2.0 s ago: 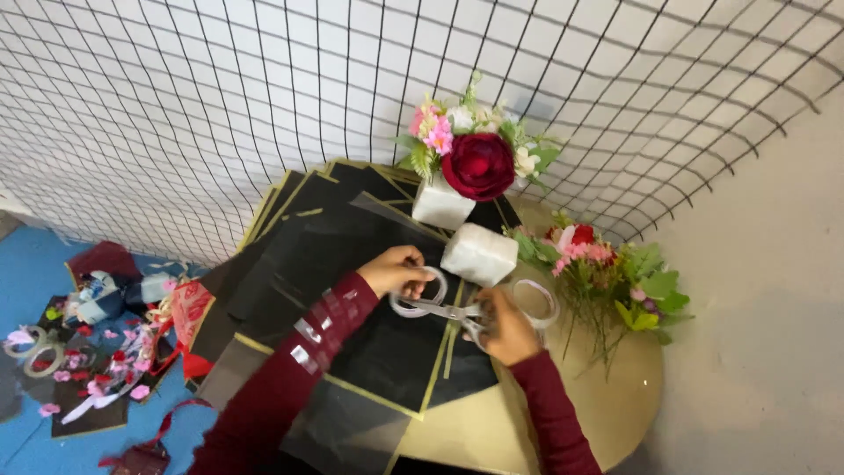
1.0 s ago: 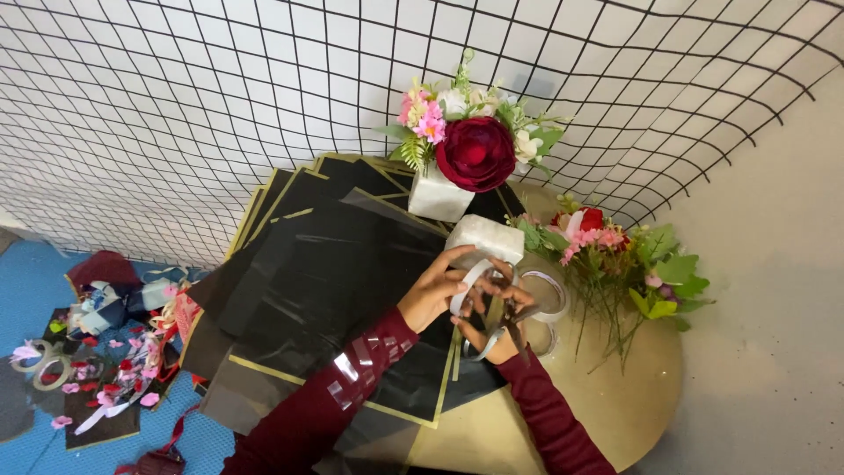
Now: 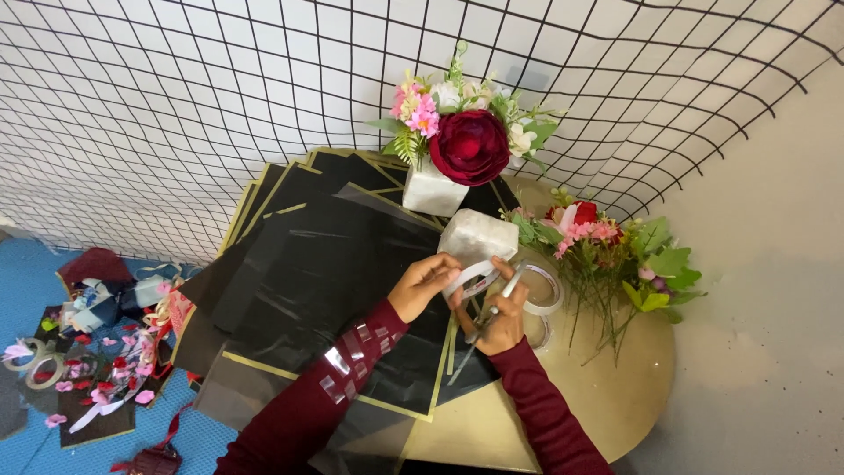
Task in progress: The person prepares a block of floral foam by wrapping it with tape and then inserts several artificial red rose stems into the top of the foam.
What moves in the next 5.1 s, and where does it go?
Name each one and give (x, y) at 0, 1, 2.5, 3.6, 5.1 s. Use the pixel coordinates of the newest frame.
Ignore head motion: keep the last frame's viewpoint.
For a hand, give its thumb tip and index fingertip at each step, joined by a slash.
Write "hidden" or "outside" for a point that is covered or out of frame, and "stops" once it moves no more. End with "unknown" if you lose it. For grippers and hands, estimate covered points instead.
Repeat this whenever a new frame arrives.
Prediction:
silver scissors: (485, 321) (479, 316) (496, 324) (486, 324) (502, 330)
left hand: (459, 276)/(470, 274) (452, 289)/(459, 287) (467, 313)/(466, 309) (470, 302)/(476, 296) (473, 303)/(472, 310)
right hand: (454, 303)/(488, 306) (436, 316)/(470, 302) (454, 308)/(489, 291) (450, 317)/(488, 304) (454, 307)/(492, 298)

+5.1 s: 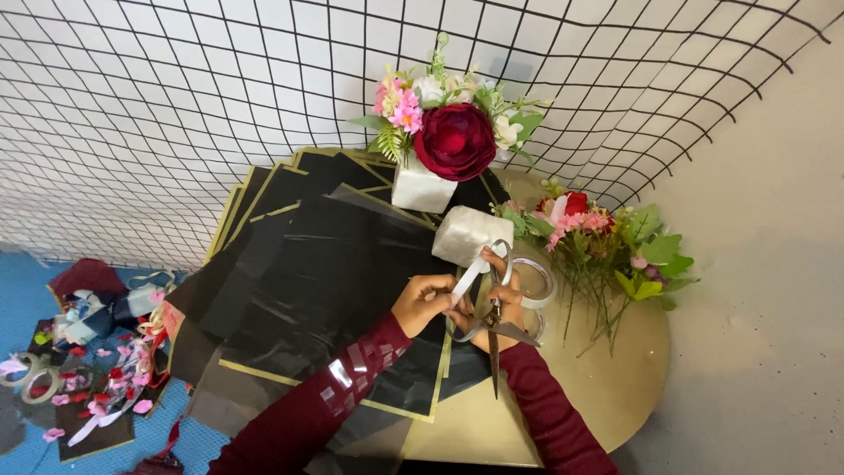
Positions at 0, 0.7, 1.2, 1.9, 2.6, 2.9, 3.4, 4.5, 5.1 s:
silver scissors: (492, 323) (495, 315) (495, 314) (490, 317) (493, 313) (494, 311) (495, 310) stops
left hand: (461, 298)/(460, 305) (461, 296)/(461, 307) (454, 298)/(467, 298) (455, 293)/(463, 303) (455, 289)/(468, 300) (453, 284)/(469, 299) (455, 285)/(470, 295) (458, 287)/(470, 288) (457, 289)/(472, 288)
right hand: (443, 303)/(481, 291) (443, 299)/(483, 291) (445, 295)/(488, 288) (446, 300)/(489, 290) (440, 299)/(481, 285) (460, 297)/(481, 275) (444, 310)/(479, 277) (463, 287)/(486, 271) (448, 298)/(477, 272)

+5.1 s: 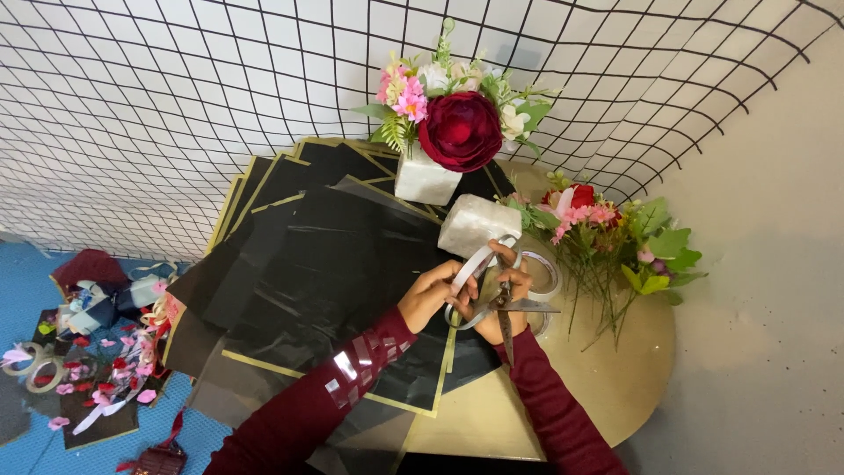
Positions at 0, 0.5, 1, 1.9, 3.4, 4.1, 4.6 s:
silver scissors: (502, 303) (509, 295) (503, 291) (500, 288) (498, 304) (495, 280) (503, 300)
roll of clear tape: (472, 270) (473, 274) (469, 278) (466, 283) (469, 292) (462, 291) (451, 282)
white foam block: (479, 226) (479, 226) (479, 226) (479, 226) (479, 226) (479, 226) (501, 224)
left hand: (459, 284)/(474, 283) (457, 283)/(468, 268) (460, 272)/(463, 273) (447, 275)/(451, 283) (497, 250)/(512, 236) (497, 241)/(506, 224) (480, 231)/(485, 214)
right hand: (450, 293)/(480, 266) (445, 300)/(495, 273) (445, 302)/(494, 275) (442, 304)/(488, 269) (448, 309)/(490, 284) (447, 296)/(479, 267) (491, 334)/(507, 293)

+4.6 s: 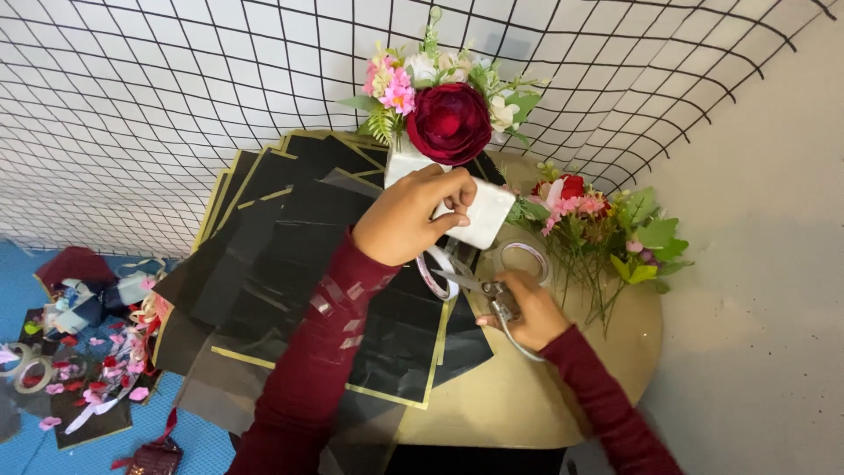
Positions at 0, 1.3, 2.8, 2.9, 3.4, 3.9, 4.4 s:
silver scissors: (491, 290) (472, 292) (436, 300) stops
roll of clear tape: (438, 273) (419, 295) (403, 304) stops
white foam block: (480, 214) (468, 204) (462, 234) stops
left hand: (464, 221)/(469, 204) (443, 193)/(440, 171) (460, 203)/(455, 192) (459, 202)/(454, 191) (459, 199)/(462, 178) (452, 196)/(450, 188) (419, 216)/(416, 205)
right hand: (479, 325)/(494, 284) (479, 315)/(474, 285) (467, 257)/(479, 226) (475, 271)/(464, 237) (477, 271)/(477, 262) (536, 250)/(530, 237) (515, 244)/(512, 234)

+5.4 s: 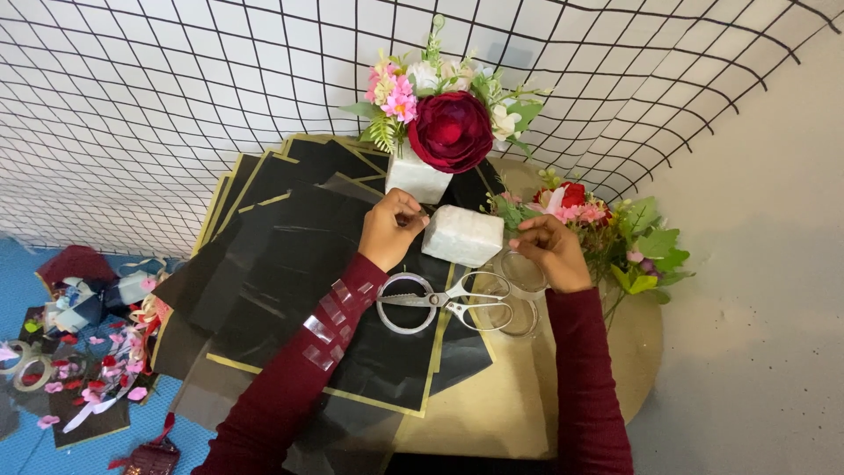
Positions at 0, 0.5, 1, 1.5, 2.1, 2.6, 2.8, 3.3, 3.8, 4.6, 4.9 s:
left hand: (424, 219)/(416, 210) (422, 222)/(415, 214) (424, 228)/(413, 216) (430, 229)/(418, 215) (462, 233)/(431, 224) (450, 227)/(430, 223) (458, 249)/(433, 224) (456, 251)/(432, 224) (431, 226)/(430, 226) (444, 235)/(435, 236) (445, 234)/(430, 239)
right hand: (511, 245)/(518, 227) (507, 248)/(515, 228) (494, 247)/(506, 229) (498, 245)/(500, 239) (469, 238)/(494, 236) (483, 231)/(496, 234) (475, 235)/(497, 237) (462, 249)/(500, 232) (492, 253)/(506, 239) (485, 242)/(500, 236) (477, 251)/(502, 240)

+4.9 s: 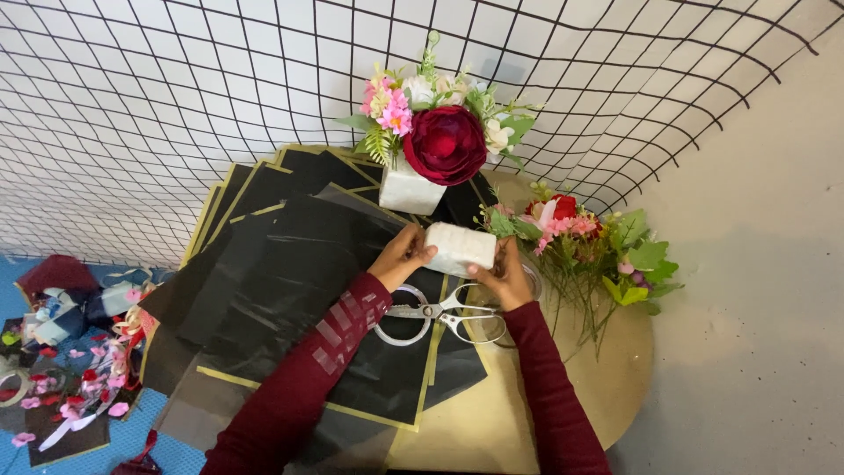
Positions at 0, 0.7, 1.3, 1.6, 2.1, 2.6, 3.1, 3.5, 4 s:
silver scissors: (433, 311) (433, 311) (433, 311) (433, 311) (433, 311) (451, 300) (480, 306) stops
roll of clear tape: (401, 315) (401, 315) (401, 315) (401, 315) (401, 315) (402, 296) (450, 287) stops
white foam block: (459, 249) (457, 246) (451, 266) (453, 264) (442, 252) (441, 233) stops
left hand: (435, 246)/(420, 251) (448, 264)/(436, 209) (445, 285)/(451, 243) (441, 284)/(447, 235) (413, 257)/(418, 251) (391, 274)/(384, 266) (459, 269)/(454, 257) (457, 280)/(457, 257) (461, 274)/(465, 269)
right hand: (466, 263)/(492, 252) (463, 267)/(491, 257) (450, 286)/(458, 245) (452, 282)/(467, 242) (468, 285)/(467, 274) (468, 319)/(479, 292) (431, 318)/(467, 272) (433, 319)/(474, 263) (493, 277)/(463, 268)

